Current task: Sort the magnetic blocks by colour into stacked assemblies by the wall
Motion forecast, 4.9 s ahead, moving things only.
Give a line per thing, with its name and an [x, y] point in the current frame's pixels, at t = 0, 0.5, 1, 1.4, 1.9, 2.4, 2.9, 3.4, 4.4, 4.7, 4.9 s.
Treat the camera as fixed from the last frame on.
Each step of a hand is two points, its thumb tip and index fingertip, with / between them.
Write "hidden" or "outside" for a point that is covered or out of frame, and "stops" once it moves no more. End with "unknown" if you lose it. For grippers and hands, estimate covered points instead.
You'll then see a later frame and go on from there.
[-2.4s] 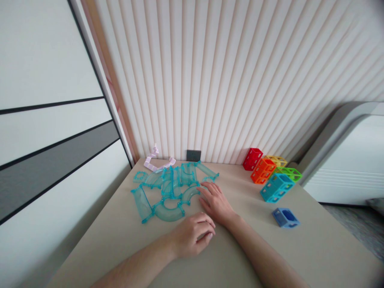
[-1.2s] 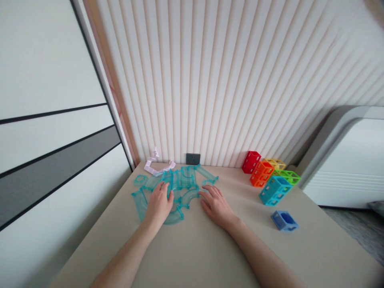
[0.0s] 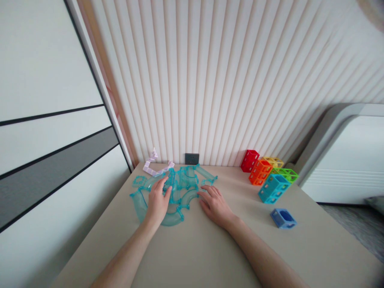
straight translucent teal track piece: [168, 181] [166, 179] [165, 178] [162, 177] [162, 176] [163, 177] [167, 177] [191, 192] [203, 189] [202, 189] [206, 204]
left hand: [169, 186]/[169, 178] [163, 183]/[165, 180] [163, 181]/[162, 180] [154, 179]/[153, 181] [153, 178]/[155, 180] [155, 178]/[157, 180] [162, 181]/[163, 179] [186, 204]/[195, 204] [190, 205]/[186, 184] [187, 200]/[184, 184] [192, 211]/[195, 196]
right hand: [203, 200]/[197, 194] [203, 200]/[197, 194] [203, 200]/[197, 194] [203, 200]/[197, 194] [203, 201]/[197, 194] [203, 200]/[197, 194] [204, 196]/[199, 190] [203, 197]/[201, 192] [220, 186]/[217, 184] [217, 193]/[216, 189] [219, 206]/[218, 200]

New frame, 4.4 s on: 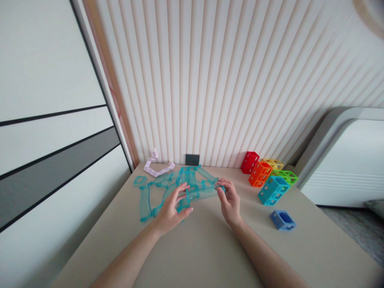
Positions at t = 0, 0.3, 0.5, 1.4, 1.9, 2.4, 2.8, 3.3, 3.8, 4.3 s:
straight translucent teal track piece: [203, 190] [202, 190] [206, 205] [208, 217] stops
straight translucent teal track piece: [206, 174] [206, 174] [206, 174] [206, 174] [206, 174] [207, 175] [211, 174] [214, 173] [217, 174] [211, 209]
left hand: [190, 205]/[186, 184] [187, 200]/[185, 184] [192, 212]/[196, 197] [194, 224]/[199, 208] [192, 225]/[198, 210] [193, 225]/[199, 211] [192, 225]/[198, 211] [193, 224]/[199, 210] [192, 225]/[199, 202] [195, 221]/[197, 194]
right hand: [220, 187]/[217, 185] [217, 194]/[216, 190] [219, 207]/[218, 201] [220, 220]/[218, 214] [221, 186]/[217, 179] [214, 184]/[214, 180] [219, 181]/[218, 178] [221, 180]/[220, 176] [226, 181]/[225, 178] [231, 213]/[227, 208]

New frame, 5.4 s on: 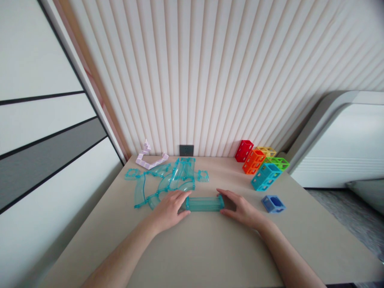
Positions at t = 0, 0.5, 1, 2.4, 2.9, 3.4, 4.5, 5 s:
right hand: [222, 211]/[216, 191] [221, 209]/[217, 195] [222, 209]/[219, 195] [222, 210]/[218, 196] [221, 211]/[217, 197] [221, 212]/[217, 196] [227, 189]/[222, 186] [194, 160]/[193, 157]

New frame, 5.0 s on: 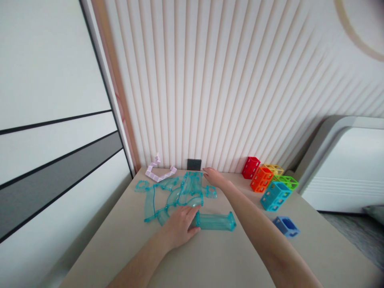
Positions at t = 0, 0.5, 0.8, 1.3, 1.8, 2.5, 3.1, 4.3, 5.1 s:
straight translucent teal track piece: [199, 182] [202, 181] [204, 180] [210, 179] [219, 177] [224, 172] [225, 172] [232, 185] [216, 206]
curved translucent teal track piece: hidden hidden hidden [202, 189] [206, 186] [208, 184] stops
left hand: [197, 229]/[201, 208] [197, 229]/[201, 207] [198, 229]/[202, 207] [197, 229]/[202, 207] [197, 228]/[202, 207] [197, 228]/[202, 207] [197, 229]/[202, 207] [198, 229]/[202, 205] [199, 217]/[198, 198]

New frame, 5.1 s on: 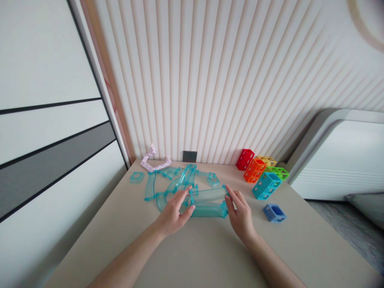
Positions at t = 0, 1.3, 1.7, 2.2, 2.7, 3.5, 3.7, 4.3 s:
straight translucent teal track piece: [209, 195] [210, 204] stops
left hand: [192, 206]/[193, 188] [192, 210]/[195, 197] [193, 212]/[194, 198] [192, 212]/[193, 200] [192, 215]/[193, 200] [194, 218]/[194, 201] [195, 214]/[193, 202] [194, 214]/[193, 201]
right hand: [227, 197]/[224, 184] [226, 210]/[223, 199] [225, 213]/[223, 196] [224, 213]/[222, 203] [224, 217]/[220, 207] stops

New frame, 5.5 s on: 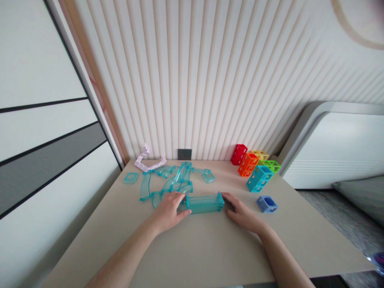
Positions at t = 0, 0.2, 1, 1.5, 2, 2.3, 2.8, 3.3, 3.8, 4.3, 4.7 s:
straight translucent teal track piece: [185, 173] [185, 173] [185, 173] [185, 173] [185, 173] [185, 173] [185, 173] [185, 169] [192, 164] [220, 168] [214, 187]
curved translucent teal track piece: [200, 170] [200, 170] [200, 169] [202, 166] [204, 163] stops
left hand: [189, 210]/[189, 198] [189, 210]/[188, 198] [191, 211]/[189, 199] [191, 211]/[189, 199] [191, 211]/[188, 200] [190, 210]/[189, 200] [190, 211]/[189, 199] [190, 211]/[190, 198] [191, 211]/[190, 198] [189, 214]/[189, 199] [193, 219]/[191, 202]
right hand: [227, 210]/[217, 194] [227, 192]/[220, 185] [207, 172]/[204, 167] [210, 167]/[211, 166] unknown

